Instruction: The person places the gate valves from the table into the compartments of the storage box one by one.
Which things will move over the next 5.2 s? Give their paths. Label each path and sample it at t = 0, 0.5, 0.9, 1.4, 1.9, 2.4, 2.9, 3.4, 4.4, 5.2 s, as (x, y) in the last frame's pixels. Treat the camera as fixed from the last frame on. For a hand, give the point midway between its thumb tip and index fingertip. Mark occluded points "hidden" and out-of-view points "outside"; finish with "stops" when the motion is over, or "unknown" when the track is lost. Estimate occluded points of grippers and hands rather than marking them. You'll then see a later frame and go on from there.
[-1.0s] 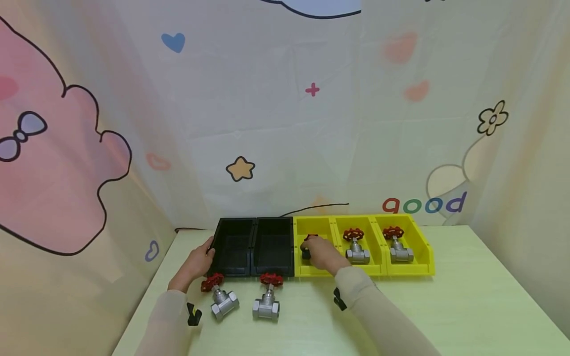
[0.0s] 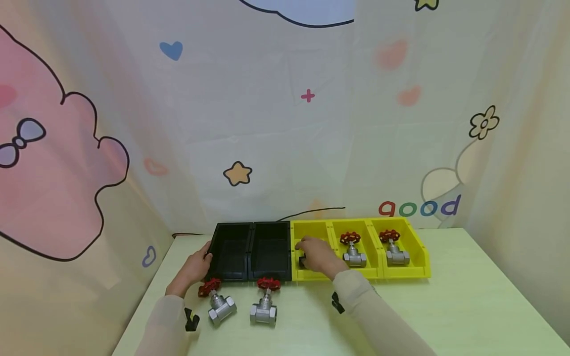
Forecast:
right hand: (302, 250) (303, 246) (309, 242) (325, 235) (347, 229) (372, 228) (395, 235) (409, 236) (413, 244) unknown

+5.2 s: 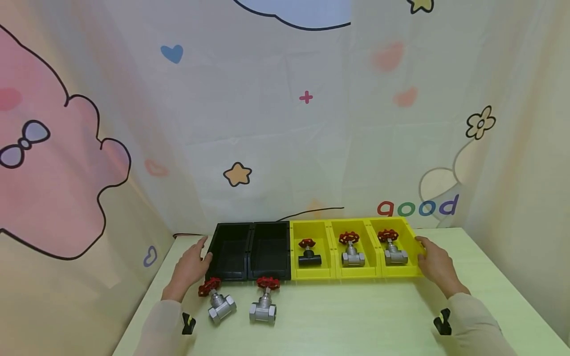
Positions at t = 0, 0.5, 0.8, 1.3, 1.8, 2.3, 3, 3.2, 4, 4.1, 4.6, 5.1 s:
left hand: (217, 240) (225, 234) (236, 233) (253, 252) (266, 273) (277, 296) (276, 308) stops

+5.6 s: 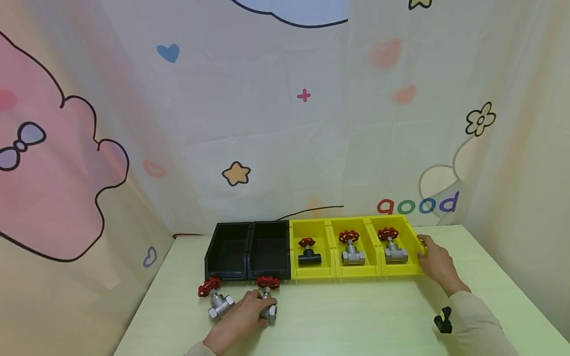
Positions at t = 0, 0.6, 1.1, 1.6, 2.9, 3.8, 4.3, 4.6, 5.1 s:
silver gate valve with red handwheel: (265, 302) (266, 295) (264, 280) (266, 262) (269, 243) (272, 246) stops
left hand: (277, 304) (277, 298) (276, 285) (278, 267) (281, 248) (284, 250) stops

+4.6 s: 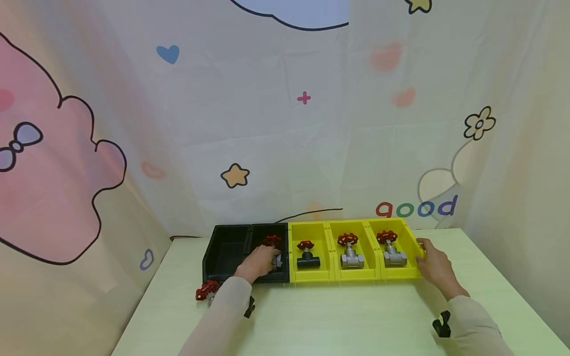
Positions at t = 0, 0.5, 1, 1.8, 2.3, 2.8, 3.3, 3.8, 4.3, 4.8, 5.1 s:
left hand: (282, 255) (282, 255) (281, 256) (280, 249) (277, 251) (275, 251) (264, 262) (253, 269) (243, 280) (233, 291) (234, 296)

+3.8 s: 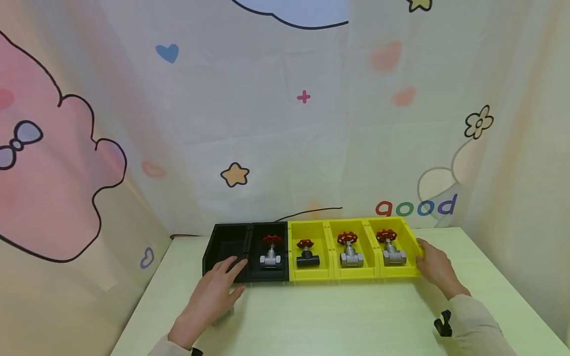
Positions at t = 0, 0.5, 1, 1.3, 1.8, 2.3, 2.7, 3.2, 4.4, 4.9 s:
silver gate valve with red handwheel: (213, 300) (213, 300) (213, 300) (213, 300) (215, 301) (215, 301) (215, 301) (215, 301) (214, 295) (212, 285)
left hand: (253, 268) (242, 278) (233, 290) (234, 294) (235, 298) (234, 300) (233, 301) (233, 302) (230, 294) (226, 286)

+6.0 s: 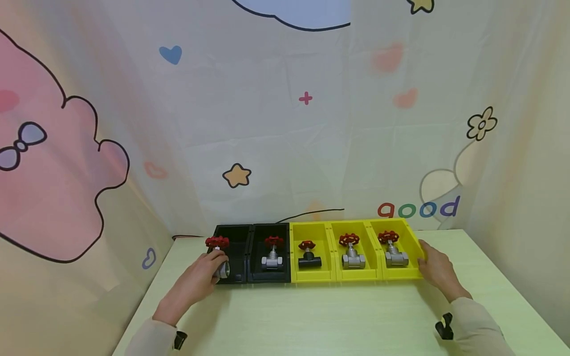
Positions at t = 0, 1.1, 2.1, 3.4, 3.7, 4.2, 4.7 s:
silver gate valve with red handwheel: (217, 261) (226, 247) (230, 251) (232, 254) stops
left hand: (230, 262) (239, 249) (241, 252) stops

